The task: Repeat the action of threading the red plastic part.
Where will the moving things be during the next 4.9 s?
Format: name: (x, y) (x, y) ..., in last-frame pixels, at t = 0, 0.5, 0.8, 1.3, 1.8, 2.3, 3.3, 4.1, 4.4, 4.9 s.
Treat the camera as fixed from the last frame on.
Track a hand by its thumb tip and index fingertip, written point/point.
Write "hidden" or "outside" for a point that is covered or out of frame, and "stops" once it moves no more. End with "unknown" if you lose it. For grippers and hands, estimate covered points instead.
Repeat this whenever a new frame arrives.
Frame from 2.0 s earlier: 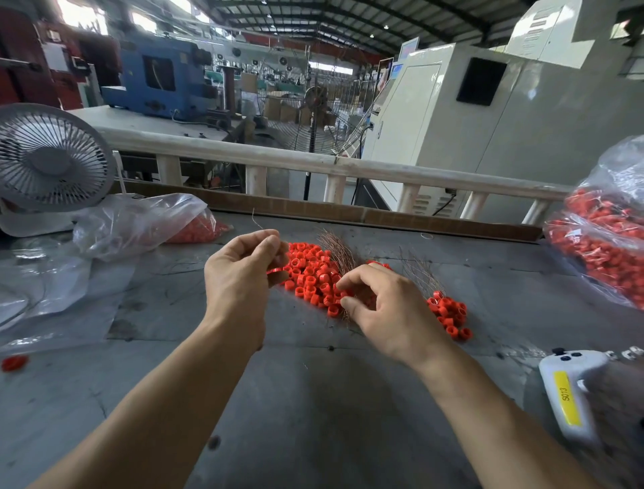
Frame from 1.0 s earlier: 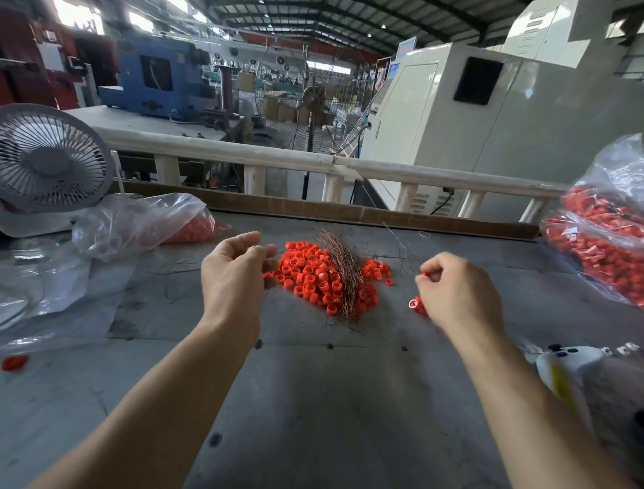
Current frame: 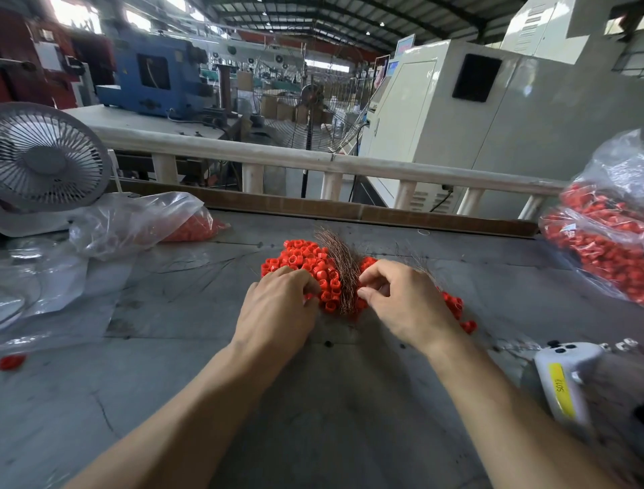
red plastic cap: hidden hidden (309, 287) (319, 274) (329, 261) (332, 263) (329, 257) (336, 260) stops
left hand: (315, 294)/(320, 285) (332, 289)/(323, 282) (326, 281)/(325, 274) (322, 271)/(329, 259) (326, 273)/(332, 254) (335, 274)/(330, 258) (328, 266)/(328, 255) (331, 270)/(334, 255) (326, 266)/(337, 254) (331, 266)/(337, 253)
right hand: (359, 289)/(362, 283) (353, 274)/(355, 277) (374, 247)/(376, 250) (424, 225)/(417, 234) (369, 261)/(355, 252) (344, 271)/(341, 268) (352, 260)/(347, 263) (346, 265)/(343, 274) stops

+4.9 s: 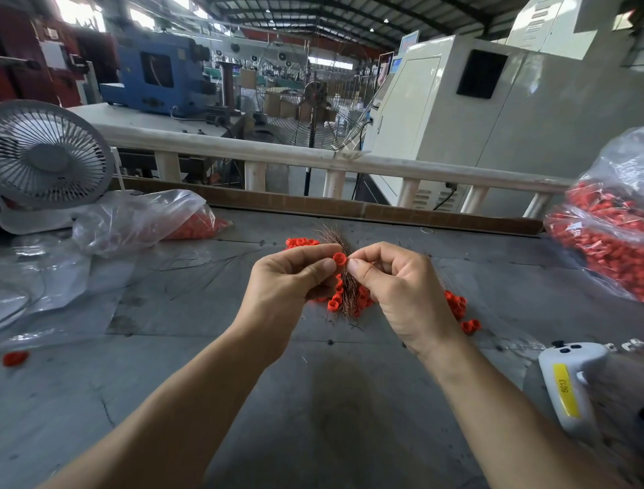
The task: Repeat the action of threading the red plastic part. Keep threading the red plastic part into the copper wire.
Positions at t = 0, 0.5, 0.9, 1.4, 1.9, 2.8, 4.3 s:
thin copper wire: (348, 260) (346, 266) (355, 301) (366, 348) (367, 349) (367, 347) (381, 351)
small red plastic insert: hidden hidden hidden hidden hidden (377, 257) (345, 256)
left hand: (332, 264)/(339, 252) (332, 262)/(336, 254) (327, 258)/(330, 255) (323, 258)/(326, 256) (324, 258)/(326, 257) (327, 260)/(329, 260) (336, 263)/(338, 257)
right hand: (351, 260)/(347, 269) (354, 265)/(341, 263) (365, 263)/(357, 261) (379, 297)/(375, 290) (374, 289)/(379, 298) (379, 259)/(379, 255) (350, 263)/(346, 255)

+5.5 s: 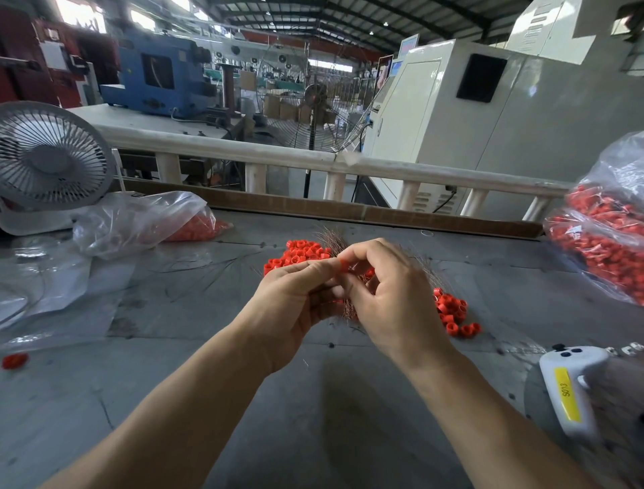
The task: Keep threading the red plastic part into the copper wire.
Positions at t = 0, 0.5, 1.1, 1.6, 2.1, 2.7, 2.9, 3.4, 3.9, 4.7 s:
red plastic cap: (343, 264) (343, 265) (346, 266) (339, 264) (334, 269) (330, 287) (344, 279) (438, 294) hidden hidden
thin copper wire: hidden hidden hidden hidden (277, 231) (313, 272) hidden hidden hidden hidden
left hand: (336, 266)/(347, 271) (337, 268)/(347, 270) (338, 268)/(350, 276) (329, 266)/(336, 267) (325, 259)/(329, 266) (300, 256)/(302, 259) (302, 251)/(303, 245) (315, 280)/(322, 285) (314, 290)/(317, 286) (295, 283)/(315, 269)
right hand: (339, 273)/(341, 262) (340, 274)/(342, 263) (350, 268)/(350, 268) (335, 273)/(336, 261) (336, 275)/(329, 258) (330, 297)/(325, 286) (343, 284)/(340, 273) (448, 300)/(443, 308) (400, 289)/(379, 252) (388, 282)/(378, 281)

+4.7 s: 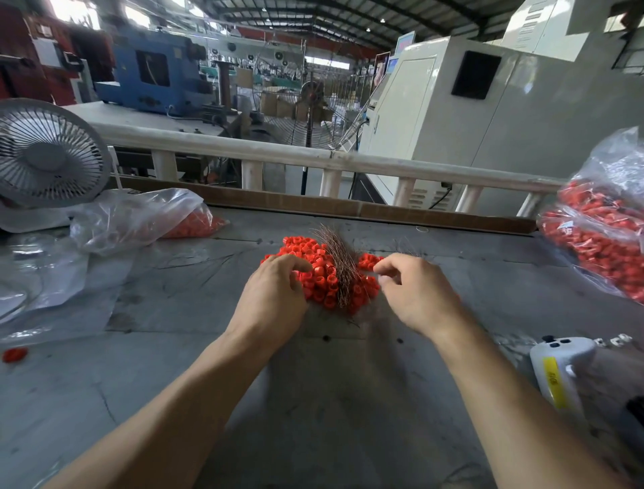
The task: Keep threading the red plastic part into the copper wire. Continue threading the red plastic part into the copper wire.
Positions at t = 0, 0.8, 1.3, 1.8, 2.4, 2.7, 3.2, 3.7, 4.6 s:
thin copper wire: hidden hidden hidden (338, 250) (339, 258) (338, 261) (339, 261) (339, 259) (372, 341)
left hand: (291, 278)/(310, 264) (318, 287)/(308, 280) (319, 267)/(323, 257) (317, 260)/(327, 246) (326, 264)/(337, 249) (325, 263)/(335, 247) (325, 261)/(333, 250) (320, 259)/(331, 250) (313, 249)/(317, 247)
right hand: (382, 277)/(373, 275) (379, 248)/(387, 260) (413, 217)/(419, 223) (346, 253)/(339, 250) (341, 259)/(338, 259) (339, 263)/(337, 265) (339, 261)/(339, 264) (341, 260)/(337, 266) (389, 266)/(386, 274)

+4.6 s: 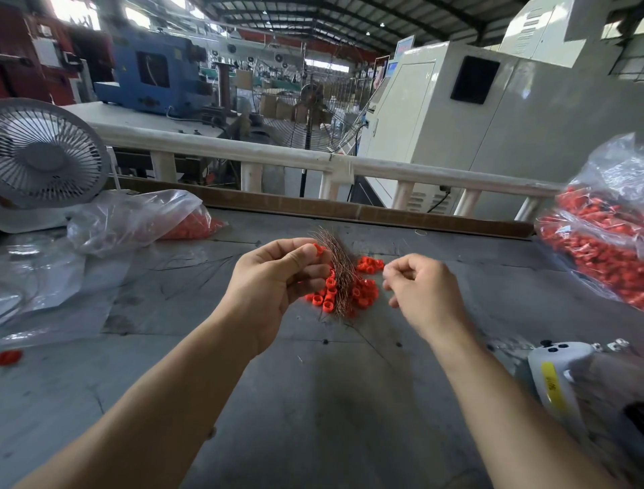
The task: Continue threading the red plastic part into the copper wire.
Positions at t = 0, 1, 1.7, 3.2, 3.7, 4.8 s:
red plastic cap: (319, 249) (321, 251) (321, 250) (336, 259) stops
small red plastic insert: hidden hidden (365, 262) (342, 255) hidden hidden
left hand: (313, 252)/(316, 250) (313, 254)/(317, 253) (314, 254)/(318, 253) (330, 264)/(331, 259) (331, 263)/(332, 255) (332, 265)/(341, 268)
right hand: (388, 269)/(385, 278) (372, 293)/(374, 291) (371, 263)/(365, 264) (344, 262)/(345, 260) (342, 266)/(340, 259) (339, 268)/(340, 259)

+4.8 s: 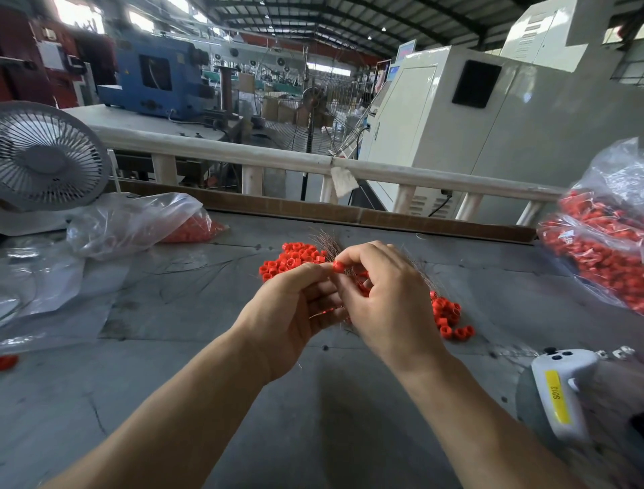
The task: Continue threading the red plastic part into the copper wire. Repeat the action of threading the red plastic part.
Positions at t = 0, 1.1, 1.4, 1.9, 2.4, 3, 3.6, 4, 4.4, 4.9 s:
red plastic cap: (337, 266) (337, 268) (335, 264) (328, 271) (330, 275) (424, 302) hidden hidden hidden hidden
left hand: (332, 270)/(341, 273) (331, 270)/(341, 274) (331, 263)/(339, 266) (314, 256)/(327, 264) (313, 258)/(320, 267) (316, 287)/(320, 300) (309, 297)/(314, 303) (329, 305)/(334, 300) (321, 297)/(322, 298) (318, 290)/(322, 276)
right hand: (340, 273)/(341, 264) (346, 272)/(341, 270) (334, 267)/(332, 259) (325, 278)/(322, 263) (327, 281)/(326, 267) (414, 308)/(427, 303) (384, 285)/(377, 278) (353, 290)/(350, 282) (345, 286)/(341, 284) (421, 229)/(414, 227)

